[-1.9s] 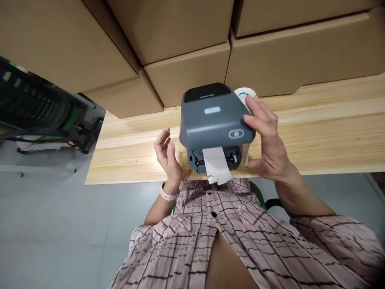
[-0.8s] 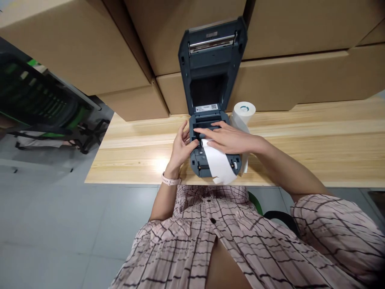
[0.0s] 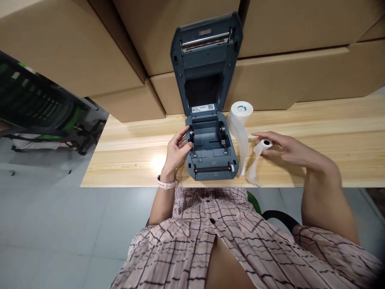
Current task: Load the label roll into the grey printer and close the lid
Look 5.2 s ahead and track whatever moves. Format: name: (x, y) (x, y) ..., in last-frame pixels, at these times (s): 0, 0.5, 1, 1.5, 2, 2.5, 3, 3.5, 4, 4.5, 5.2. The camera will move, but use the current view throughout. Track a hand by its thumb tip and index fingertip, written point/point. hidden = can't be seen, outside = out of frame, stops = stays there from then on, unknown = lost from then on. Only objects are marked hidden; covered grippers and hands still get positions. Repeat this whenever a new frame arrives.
grey label printer: (205, 109) (206, 110) (205, 108) (204, 108) (205, 109) (205, 108) (204, 110) (206, 109) (210, 144) (208, 138) (209, 143)
large white label roll: (240, 116) (241, 116) (240, 111) (208, 135) stops
left hand: (194, 142)/(190, 127) (194, 142)/(190, 126) (193, 143)/(187, 123) (194, 142)/(187, 122) (194, 143)/(189, 123) (194, 142)/(189, 125) (200, 156)/(202, 143) (208, 190)/(214, 187) (184, 150)/(183, 129) (221, 151)/(225, 127) (185, 183)/(191, 191)
right hand: (260, 152)/(249, 135) (244, 126)/(242, 101) (227, 139)/(216, 117) (201, 149)/(201, 134) (206, 160)/(196, 145) (205, 184)/(201, 164) (220, 176)/(209, 163) outside/(221, 19) (236, 162)/(217, 146) (200, 157)/(188, 142) (220, 155)/(212, 132)

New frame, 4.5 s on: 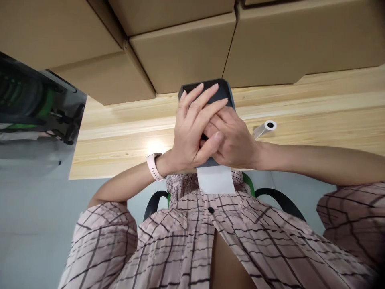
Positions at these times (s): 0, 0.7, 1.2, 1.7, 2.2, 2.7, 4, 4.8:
grey label printer: (206, 120) (208, 126) (208, 127) (208, 127) (210, 127) (209, 91) (202, 84) (203, 87)
large white label roll: (205, 118) (205, 118) (205, 118) (205, 118) (205, 118) (205, 118) (205, 121) (241, 91)
left hand: (226, 135)/(229, 105) (182, 172)/(189, 178) (218, 186)/(213, 190) (181, 161)/(175, 147) (194, 167)/(179, 140) (175, 106)/(169, 85) (187, 128)/(179, 102) (186, 129)/(180, 101)
right hand: (199, 143)/(184, 126) (221, 140)/(213, 112) (221, 143)/(211, 133) (216, 152)/(210, 139) (238, 159)/(238, 125) (244, 51)/outside (209, 132)/(184, 102) (235, 96)/(241, 60)

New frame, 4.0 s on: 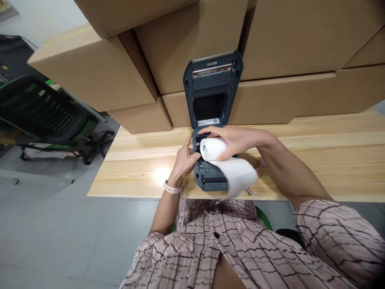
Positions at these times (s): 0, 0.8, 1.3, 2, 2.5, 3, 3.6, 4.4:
large white label roll: (214, 149) (243, 128) stops
small white paper roll: hidden hidden hidden (277, 166) (226, 156) (214, 155) stops
right hand: (218, 159)/(197, 134) (238, 131)/(241, 106) (269, 155)/(263, 144) (278, 177)/(262, 169) (234, 160)/(222, 153) (214, 158)/(204, 154) (221, 196)/(206, 166) (227, 183)/(211, 186)

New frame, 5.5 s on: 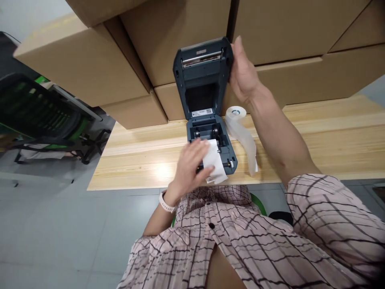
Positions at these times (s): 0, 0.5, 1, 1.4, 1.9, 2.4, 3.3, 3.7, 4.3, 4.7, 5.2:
grey label printer: (205, 112) (210, 143) (209, 143) (210, 144) (210, 141) (212, 131) (205, 112) stops
small white paper roll: (209, 145) hidden hidden hidden hidden (210, 141) (208, 142) (214, 140) (271, 122) (253, 130) (251, 131)
left hand: (212, 165)/(209, 142) (188, 169)/(187, 153) (201, 153)/(182, 133) (203, 170)/(191, 151) (211, 183)/(217, 184) (212, 181)/(218, 181) (198, 140)/(187, 124) (194, 144)/(187, 122) (189, 145)/(185, 125) (189, 145)/(188, 126) (189, 145)/(182, 124)
right hand: (236, 30)/(208, 46) (220, 139)/(210, 143) (214, 145)/(205, 131) (228, 152)/(210, 149) (218, 157)/(209, 155) (236, 144)/(221, 100) (207, 140)/(203, 143) (214, 142)/(203, 136) (270, 127)/(263, 113) (252, 137)/(247, 127) (236, 126)/(229, 113)

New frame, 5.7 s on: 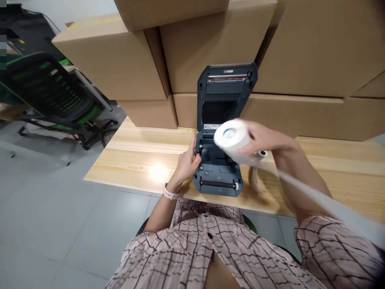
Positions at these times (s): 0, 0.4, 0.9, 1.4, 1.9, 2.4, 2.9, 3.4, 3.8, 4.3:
grey label printer: (220, 127) (218, 128) (218, 128) (218, 127) (218, 127) (218, 127) (223, 151) (216, 158) stops
large white label roll: (230, 147) (215, 154) (214, 152) stops
left hand: (198, 155)/(195, 134) (197, 155)/(197, 135) (197, 156)/(198, 136) (199, 154)/(200, 140) (205, 161)/(204, 146) (224, 204)/(232, 191) (195, 199)/(207, 201) (209, 175)/(187, 150) (210, 176)/(191, 150) (220, 210)/(213, 217)

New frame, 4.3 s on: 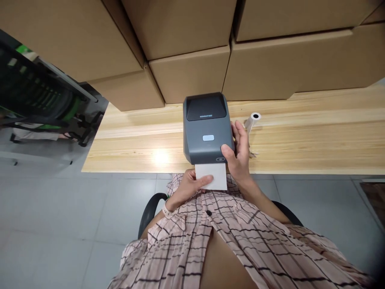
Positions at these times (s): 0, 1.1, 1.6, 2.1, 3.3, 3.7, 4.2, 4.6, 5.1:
grey label printer: (207, 129) (208, 133) (208, 134) hidden (208, 101) (207, 100) (208, 99) stops
large white label roll: (204, 122) (204, 122) (204, 122) (204, 122) (209, 119) (249, 95) (232, 100) stops
small white paper roll: (254, 120) (254, 120) (254, 120) (254, 120) (254, 120) (254, 120) (254, 120) (268, 119) (205, 130)
left hand: (211, 177)/(207, 185) (195, 162)/(180, 136) (192, 161)/(181, 139) (176, 113)/(171, 95) (189, 132)/(190, 115) stops
right hand: (221, 146)/(233, 122) (231, 157)/(233, 126) (233, 155)/(232, 131) unknown

